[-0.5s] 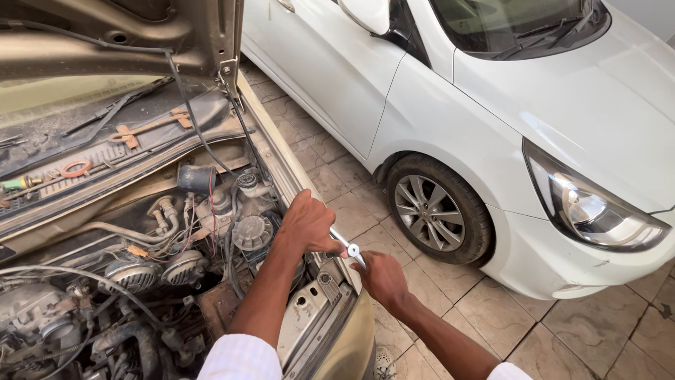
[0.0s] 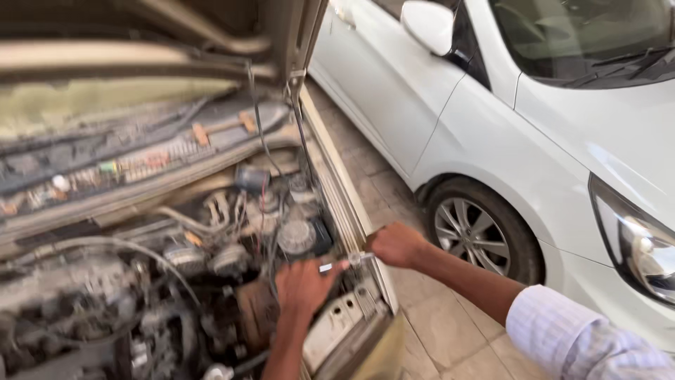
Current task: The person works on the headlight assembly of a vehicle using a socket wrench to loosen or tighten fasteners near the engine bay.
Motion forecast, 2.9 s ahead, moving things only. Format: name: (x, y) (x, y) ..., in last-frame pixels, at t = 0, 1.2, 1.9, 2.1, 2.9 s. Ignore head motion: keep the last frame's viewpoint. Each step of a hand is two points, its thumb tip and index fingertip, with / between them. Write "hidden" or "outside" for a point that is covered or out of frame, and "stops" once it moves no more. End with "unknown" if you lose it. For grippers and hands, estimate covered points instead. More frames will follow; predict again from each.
chrome ratchet socket wrench: (337, 265) (354, 251) (358, 250) (363, 248) (377, 250)
left hand: (345, 262)/(319, 271) (372, 258)/(334, 257) (376, 265)/(339, 254) (378, 267)/(343, 248) (384, 268)/(356, 244)
right hand: (375, 247)/(376, 247) (367, 263)/(374, 256) (370, 266)/(379, 263) (373, 266)/(381, 265) (378, 267)/(385, 268)

